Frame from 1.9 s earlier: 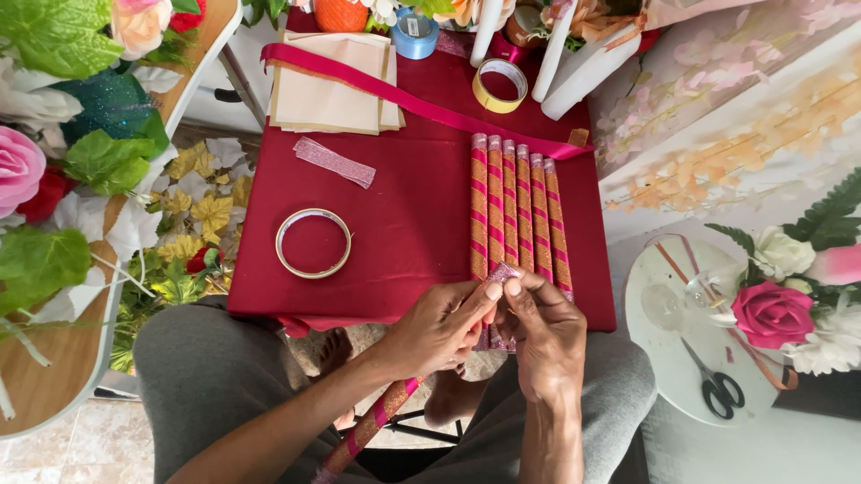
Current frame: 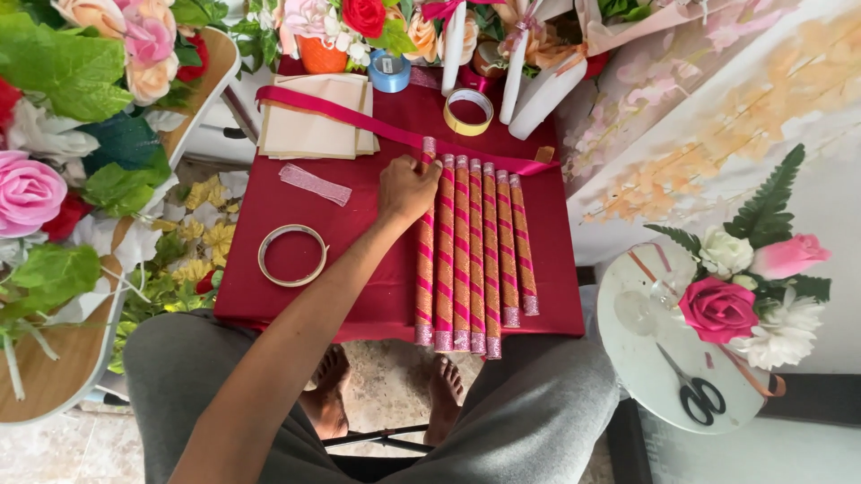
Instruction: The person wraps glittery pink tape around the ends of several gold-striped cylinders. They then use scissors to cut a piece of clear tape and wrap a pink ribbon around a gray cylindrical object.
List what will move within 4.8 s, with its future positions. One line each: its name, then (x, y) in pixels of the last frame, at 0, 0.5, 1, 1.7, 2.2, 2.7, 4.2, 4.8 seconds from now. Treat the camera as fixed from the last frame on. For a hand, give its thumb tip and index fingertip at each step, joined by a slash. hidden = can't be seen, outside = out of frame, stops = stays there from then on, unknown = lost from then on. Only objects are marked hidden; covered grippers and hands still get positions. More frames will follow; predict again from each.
black-handled scissors: (690, 386) (690, 386) (690, 386) (689, 388) hidden hidden outside outside
thin cream tape roll: (292, 255) (292, 255) (292, 255) (292, 255) (292, 255) (383, 321) (653, 478) (668, 456)
left hand: (445, 170)/(431, 181) (441, 181)/(425, 181) (430, 174)/(413, 174) (482, 217)/(474, 214) (309, 239)/(279, 199) (407, 374)/(393, 281) outside/(686, 471) (715, 470)/(680, 461)

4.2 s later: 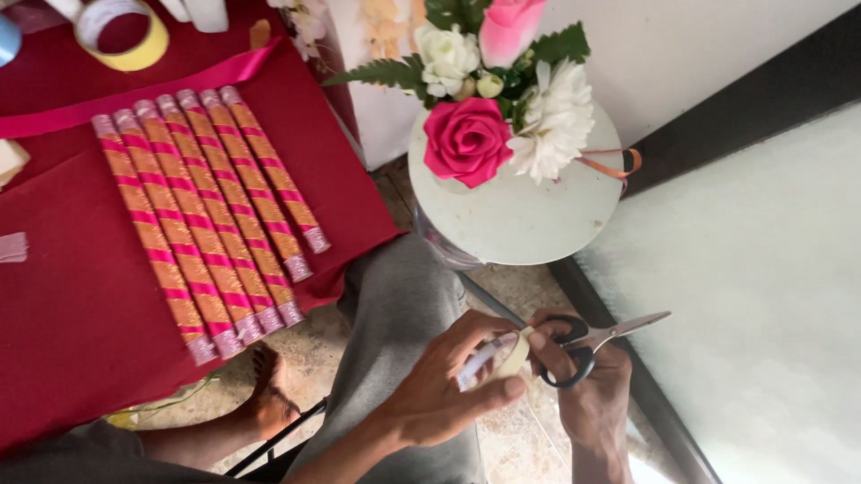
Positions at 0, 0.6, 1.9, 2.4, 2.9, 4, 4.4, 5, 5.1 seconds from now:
black-handled scissors: (596, 339) (631, 305) (605, 253) (602, 252) (601, 251) (609, 253) (637, 296) (625, 289) (624, 288)
thin cream tape roll: (494, 363) (530, 313) (542, 320) (537, 311) (536, 310) (542, 316) stops
left hand: (518, 387)/(520, 340) (563, 312)/(549, 307) (569, 272)/(579, 290) (570, 270)/(579, 285) (568, 272)/(580, 286) (567, 266)/(583, 277) (567, 268)/(581, 285) stops
right hand: (531, 337)/(530, 342) (580, 294)/(580, 302) (565, 267)/(568, 272) (566, 268)/(567, 273) (563, 266)/(566, 271) (579, 268)/(585, 271) (616, 316)/(665, 313) (613, 313)/(670, 284) (611, 312)/(669, 281)

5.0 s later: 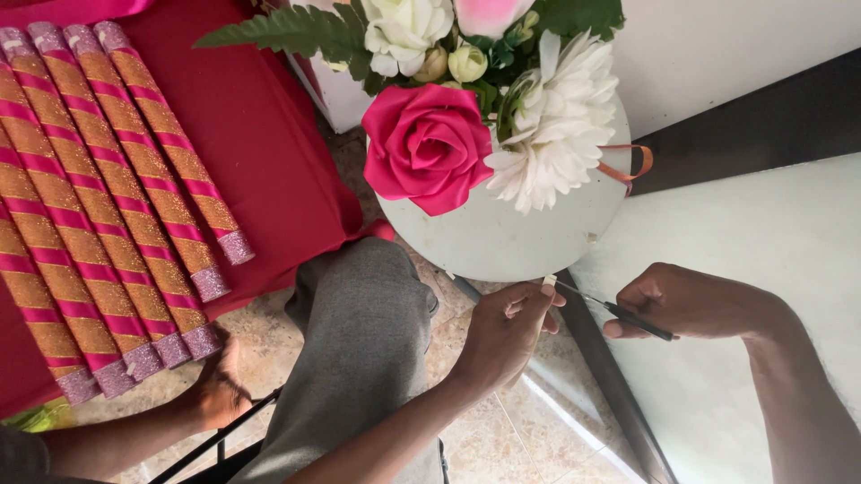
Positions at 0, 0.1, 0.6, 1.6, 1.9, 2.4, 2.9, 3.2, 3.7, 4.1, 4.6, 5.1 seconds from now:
black-handled scissors: (615, 309) (614, 309) (616, 309) (631, 312) (611, 258) (558, 253) (561, 251) (616, 314) (601, 319) (602, 316) (604, 322) (631, 290)
right hand: (598, 332)/(668, 308) (596, 332)/(667, 306) (596, 332)/(668, 320) (617, 332)/(678, 328) (590, 283)/(669, 285) (561, 278)/(610, 287) (555, 277)/(620, 281) (597, 337)/(666, 327) (588, 340)/(654, 321) (588, 337)/(656, 321) (594, 343)/(659, 342) (613, 315)/(680, 316)

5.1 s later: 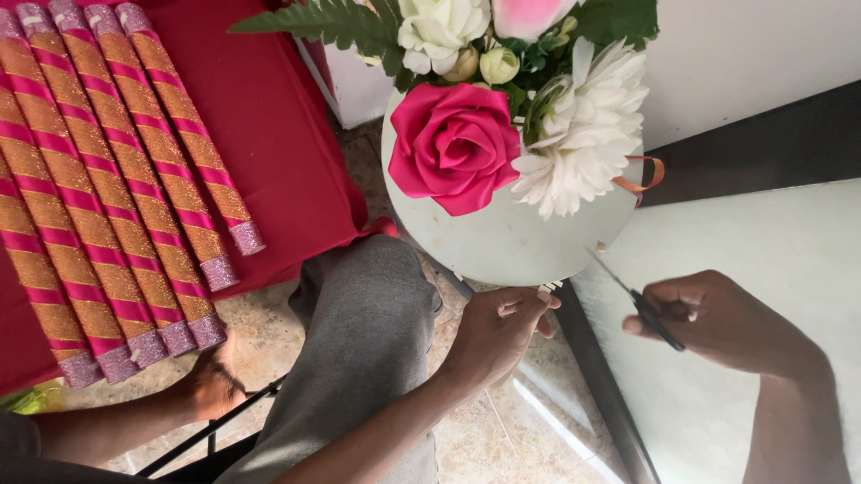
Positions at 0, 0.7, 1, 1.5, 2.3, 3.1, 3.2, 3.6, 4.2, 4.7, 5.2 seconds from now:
black-handled scissors: (638, 300) (557, 262) (554, 260) (610, 323) (599, 326) (620, 309) (604, 295) (552, 264) (572, 271) (599, 336) (592, 329)
right hand: (619, 324)/(686, 327) (550, 284)/(610, 301) (561, 280)/(611, 296) (590, 348)/(663, 335) (584, 348)/(654, 328) (600, 333)/(677, 321) (585, 319)/(667, 310) (549, 287)/(607, 300) (552, 298)/(624, 310) (587, 363)/(654, 347) (576, 353)/(645, 337)

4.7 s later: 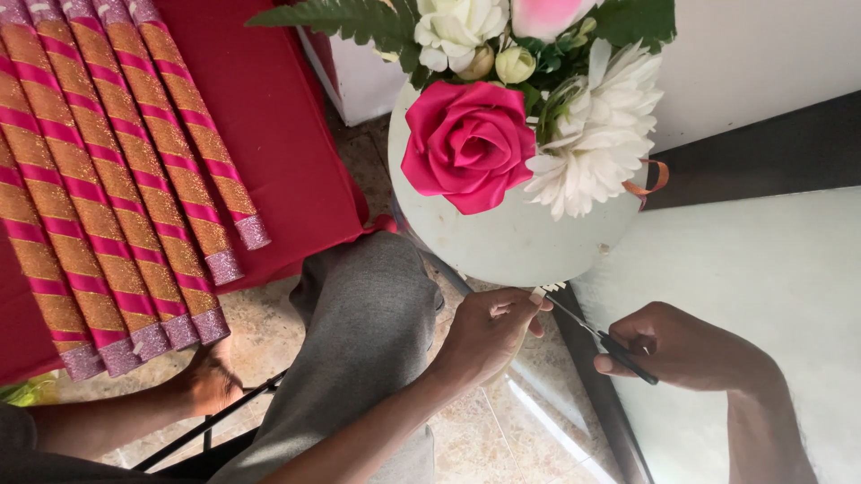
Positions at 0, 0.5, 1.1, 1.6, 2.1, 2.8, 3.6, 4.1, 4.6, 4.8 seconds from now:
black-handled scissors: (601, 339) (594, 331) (593, 335) (610, 311) (553, 264) (572, 287) (584, 335) (586, 338) (609, 325) (595, 304)
thin cream tape roll: (499, 351) (497, 351) (493, 357) (492, 348) (491, 347) (490, 346) (488, 349) (485, 353) (482, 348) (481, 347)
right hand: (588, 365)/(656, 351) (578, 355)/(647, 340) (581, 359)/(649, 337) (593, 336)/(669, 325) (555, 291)/(609, 302) (551, 312)/(621, 319) (567, 357)/(634, 341) (574, 358)/(636, 356) (591, 348)/(664, 336) (572, 326)/(650, 325)

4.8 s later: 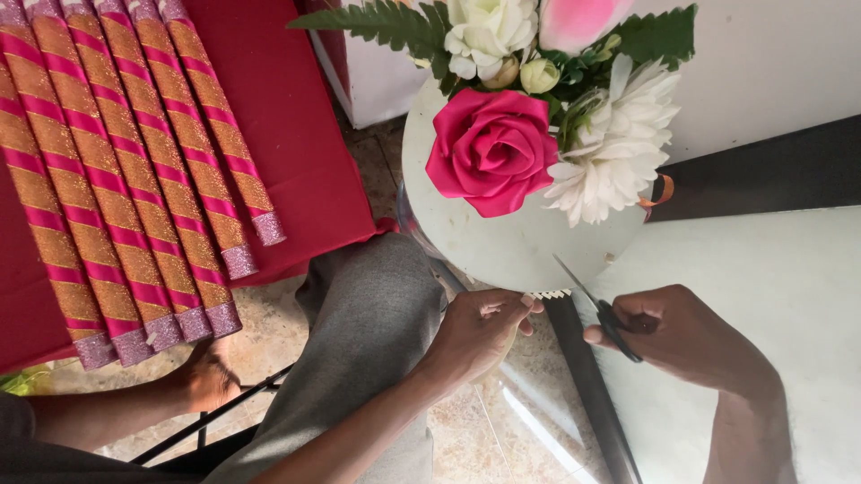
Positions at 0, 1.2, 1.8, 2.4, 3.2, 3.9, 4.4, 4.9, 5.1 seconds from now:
black-handled scissors: (601, 311) (581, 314) (584, 346) (582, 343) (582, 301) (534, 272) (535, 271) (586, 353) (580, 349)
left hand: (535, 296)/(545, 312) (531, 302)/(542, 315) (531, 303)/(541, 316) (529, 307)/(540, 319) (525, 299)/(534, 311) (519, 303)/(529, 311) stops
right hand: (578, 332)/(656, 332) (561, 335)/(625, 346) (566, 364)/(630, 354) (566, 361)/(625, 365) (559, 323)/(638, 326) (530, 293)/(571, 316) (532, 292)/(575, 310) (567, 372)/(628, 370) (563, 368)/(620, 361)

